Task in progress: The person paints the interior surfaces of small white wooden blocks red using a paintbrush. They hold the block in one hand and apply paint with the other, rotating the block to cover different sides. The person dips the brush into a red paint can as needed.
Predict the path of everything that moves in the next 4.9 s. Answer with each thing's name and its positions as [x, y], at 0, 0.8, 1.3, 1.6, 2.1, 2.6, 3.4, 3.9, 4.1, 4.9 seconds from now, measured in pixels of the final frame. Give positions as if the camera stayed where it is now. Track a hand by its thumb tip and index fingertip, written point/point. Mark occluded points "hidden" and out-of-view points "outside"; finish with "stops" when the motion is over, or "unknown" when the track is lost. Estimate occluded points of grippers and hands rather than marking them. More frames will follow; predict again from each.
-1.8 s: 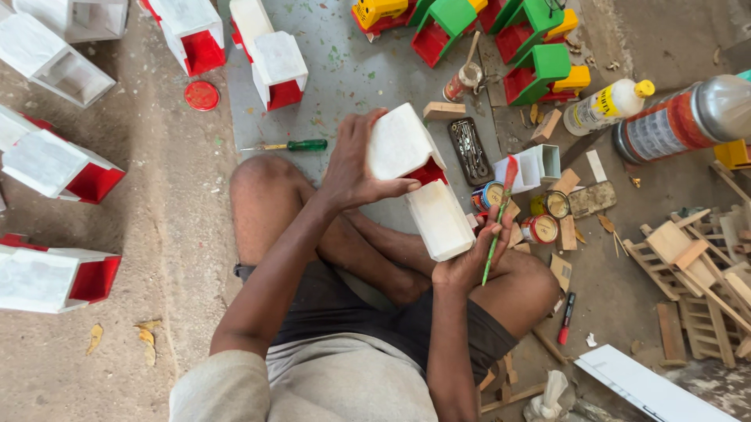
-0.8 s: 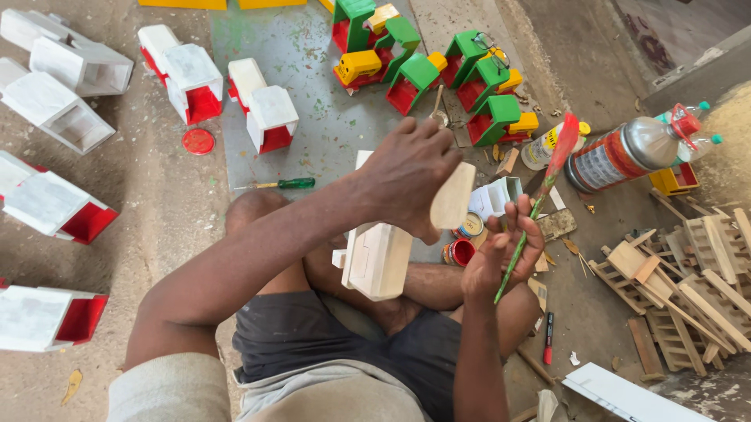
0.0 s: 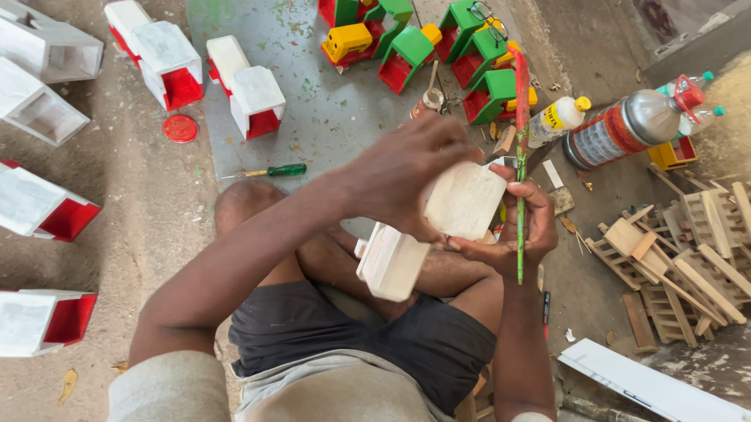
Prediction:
white wooden toy block: [428, 225] [414, 210] [359, 203] [355, 209] [350, 211] [348, 210] [349, 208] [351, 209] [353, 210] [383, 209]
green paintbrush with red tip: [521, 164] [513, 171] [549, 254] [529, 279] [501, 265] [495, 264] [525, 272] [530, 276] [543, 282] [495, 304]
left hand: [439, 236]/[475, 150] [378, 173]/[424, 187] [320, 178]/[358, 188] [320, 182]/[353, 191] [313, 188]/[342, 191] [311, 188]/[341, 188] [312, 185]/[343, 183] [316, 186]/[346, 186] [318, 184]/[347, 185] [347, 188]/[365, 203]
right hand: [453, 243]/[514, 189] [449, 242]/[503, 196] [567, 279]/[560, 265] [538, 281]/[532, 277] [499, 262]/[496, 257] [490, 258]/[486, 256] [526, 267]/[524, 264] [531, 272]/[530, 268] [548, 281]/[547, 276] [510, 320]/[513, 309]

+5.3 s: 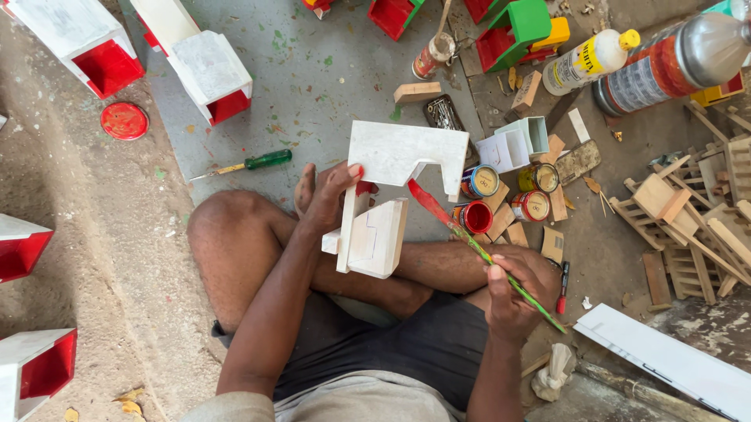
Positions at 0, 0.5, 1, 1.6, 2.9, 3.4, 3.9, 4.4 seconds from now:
white wooden toy block: [393, 185] [397, 187] [397, 188] [398, 191] [378, 193] [379, 197] [383, 198] [385, 197]
green paintbrush with red tip: [486, 256] [486, 255] [484, 259] [485, 259] [467, 245] [472, 248] [479, 250] [482, 257]
left hand: [351, 167]/[372, 163] [358, 172]/[376, 171] [357, 173]/[376, 170] [360, 175]/[376, 172] [334, 174]/[353, 177] [338, 178]/[357, 179] [342, 178]/[363, 176] [347, 178]/[366, 176]
right hand: [494, 269]/[496, 261] [481, 255]/[486, 245] [477, 254]/[481, 245] [480, 255]/[485, 249] [461, 243]/[464, 235] [467, 245]/[469, 238] [474, 248]/[476, 241] [478, 256]/[480, 247]

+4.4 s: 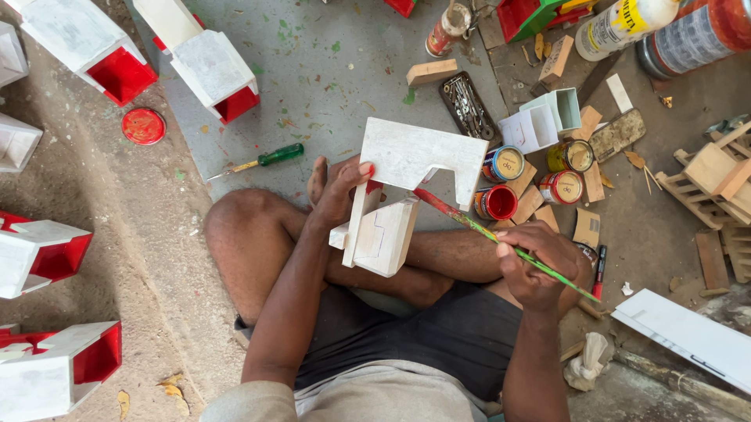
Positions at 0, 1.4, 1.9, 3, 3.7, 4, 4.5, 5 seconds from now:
green paintbrush with red tip: [507, 244] [495, 256] [501, 257] stops
right hand: [503, 243]/[505, 234] [488, 251]/[490, 242] [494, 250]/[498, 245] [497, 244]/[502, 237] [503, 250]/[505, 245] [493, 249]/[495, 242] stops

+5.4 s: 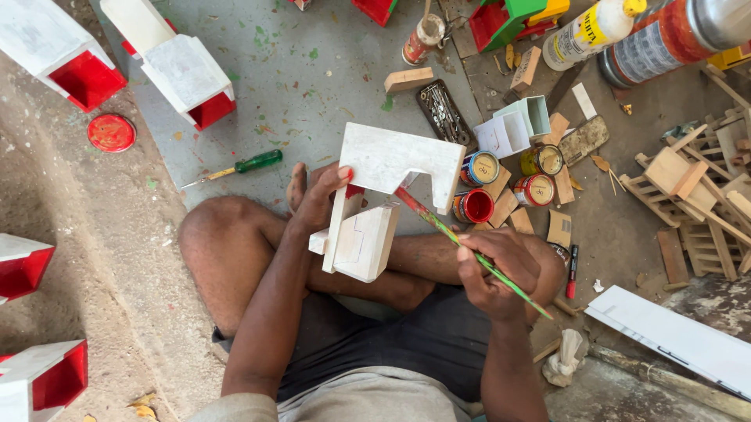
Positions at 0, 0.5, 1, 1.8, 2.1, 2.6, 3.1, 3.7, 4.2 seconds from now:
white wooden toy block: [385, 189] [372, 190] [354, 185] [327, 201] [328, 208] [367, 204] [376, 210] [349, 231] [341, 244]
green paintbrush with red tip: [474, 253] [455, 247] [437, 243] [448, 304] [456, 307] [475, 302] [491, 286] [487, 307] [497, 308]
left hand: [342, 172]/[364, 171] [329, 169]/[350, 171] [301, 168]/[351, 155] [260, 179]/[316, 153] [259, 177]/[308, 151] [290, 185]/[336, 151] [299, 191]/[327, 146] [275, 202]/[325, 178] [268, 208]/[311, 185]
right hand: [463, 246]/[467, 238] [443, 240]/[446, 233] [425, 238]/[430, 229] [431, 291]/[435, 283] [441, 293]/[444, 285] [472, 299]/[473, 287] [490, 286]/[490, 272] [485, 308]/[481, 293] [490, 310]/[485, 293]

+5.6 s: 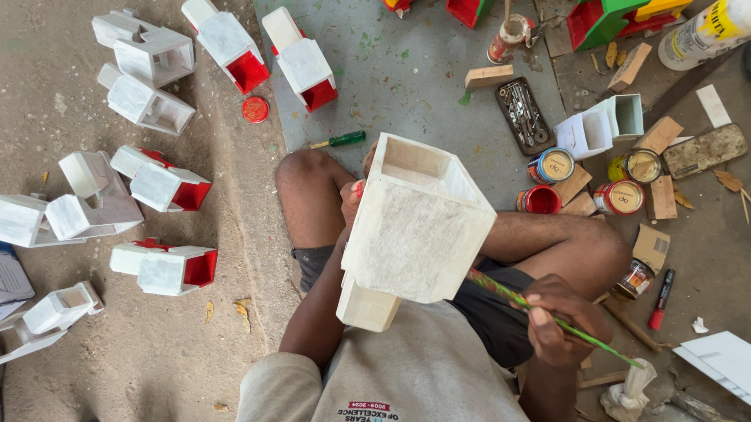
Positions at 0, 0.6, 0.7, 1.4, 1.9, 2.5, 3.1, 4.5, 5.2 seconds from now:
white wooden toy block: [411, 231] [407, 232] [408, 231] [413, 232] [419, 225] [415, 223] [408, 177] [465, 183] [454, 220]
green paintbrush with red tip: [554, 319] [549, 339] [550, 337] [552, 335] [543, 308] [546, 314] [603, 272] [593, 104] [507, 146]
left hand: [358, 191]/[384, 144] [355, 198]/[385, 153] [356, 199]/[385, 153] [360, 191]/[386, 143] [368, 183]/[386, 139] [365, 182]/[392, 141] [347, 157]/[384, 137] [428, 211]/[440, 171] [382, 179]/[461, 213]
right hand: [538, 311]/[537, 297] [534, 328]/[535, 316] [532, 327]/[533, 315] [532, 324]/[532, 312] [520, 300]/[518, 284] [528, 309]/[526, 294] [638, 324]/[628, 303] [501, 183]/[578, 111] [460, 274]/[497, 206]

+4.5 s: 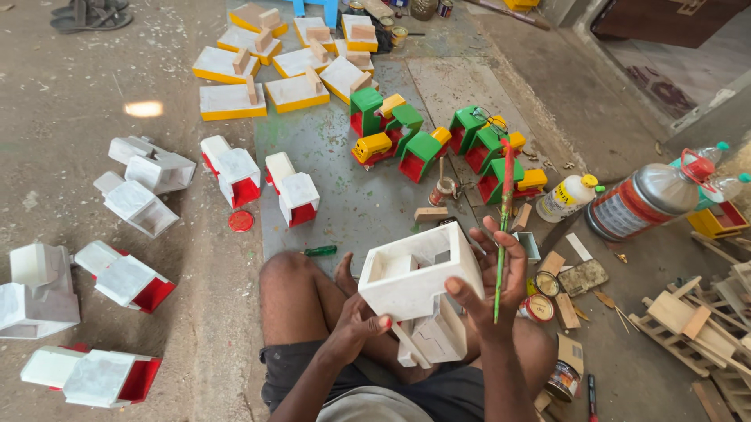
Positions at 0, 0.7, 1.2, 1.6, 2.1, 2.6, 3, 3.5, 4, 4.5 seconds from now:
white wooden toy block: [420, 291] [413, 322] [405, 353] [377, 301] [366, 257] [364, 270] stops
green paintbrush with red tip: [503, 229] [453, 253] [433, 287] [503, 298] [543, 335] [531, 337] [516, 329] [536, 336] [551, 341] [578, 351]
left hand: [388, 319]/[395, 286] [345, 290]/[416, 322] [367, 319]/[410, 339] [334, 296]/[369, 287] [320, 260]/[352, 256] [315, 278]/[346, 268] stops
right hand: [451, 284]/[495, 234] [424, 370]/[452, 296] [421, 409]/[442, 337] [542, 344]/[519, 322] [549, 336]/[546, 331] [525, 333]/[526, 330] [505, 326]/[506, 323] [531, 329]/[530, 327] [546, 336]/[545, 334] [581, 346]/[578, 344]

